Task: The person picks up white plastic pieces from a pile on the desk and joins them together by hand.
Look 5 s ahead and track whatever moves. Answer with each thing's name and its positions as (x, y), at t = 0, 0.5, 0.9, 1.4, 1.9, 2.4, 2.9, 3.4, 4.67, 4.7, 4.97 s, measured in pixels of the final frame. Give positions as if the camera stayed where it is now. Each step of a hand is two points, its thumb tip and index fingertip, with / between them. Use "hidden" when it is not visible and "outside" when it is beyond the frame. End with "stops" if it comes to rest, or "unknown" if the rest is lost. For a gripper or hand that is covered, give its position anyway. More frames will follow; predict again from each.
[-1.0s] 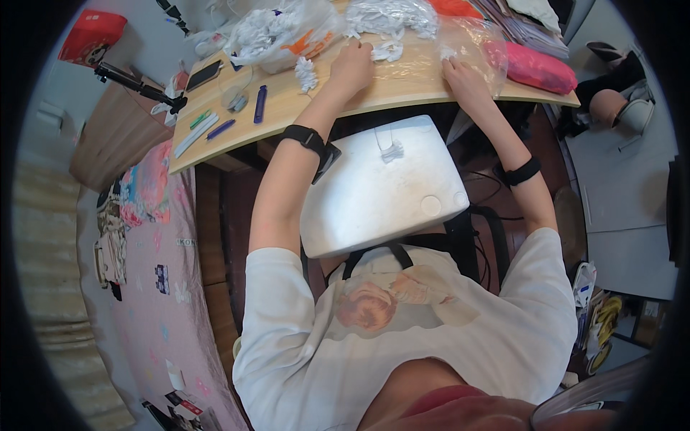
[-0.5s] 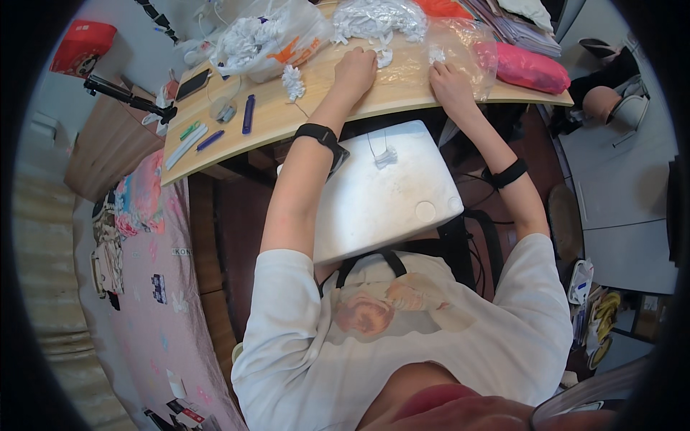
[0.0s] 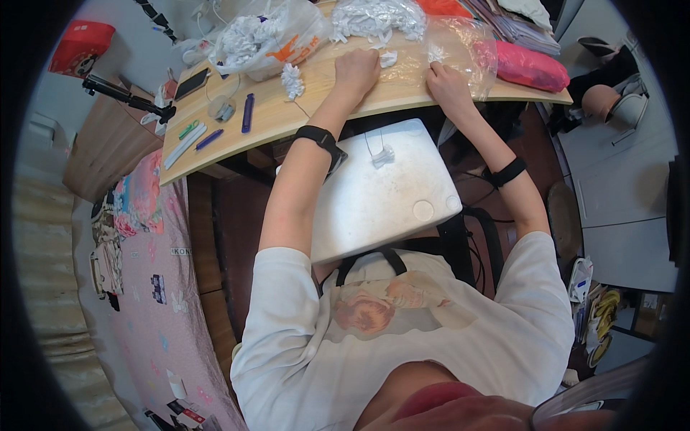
small white plastic piece: (436, 55) (436, 54) (432, 52) (399, 48) (356, 46) (351, 58) (351, 58) (351, 57) (344, 52) stops
left hand: (377, 61)/(373, 61) (371, 53)/(367, 54) (362, 47)/(364, 44) (359, 51)/(358, 50) (337, 59)/(336, 61) (339, 61)/(339, 64) (342, 59)/(343, 60) (346, 59)/(346, 60) (341, 55)/(339, 50) (341, 55)/(339, 49) (340, 56)/(336, 43)
right hand: (434, 81)/(433, 77) (438, 77)/(436, 74) (438, 70)/(436, 68) (370, 9)/(369, 5) (358, 39)/(356, 35) (358, 50)/(353, 49) (354, 51)/(348, 52) (351, 54)/(347, 54) (349, 51)/(347, 46) stops

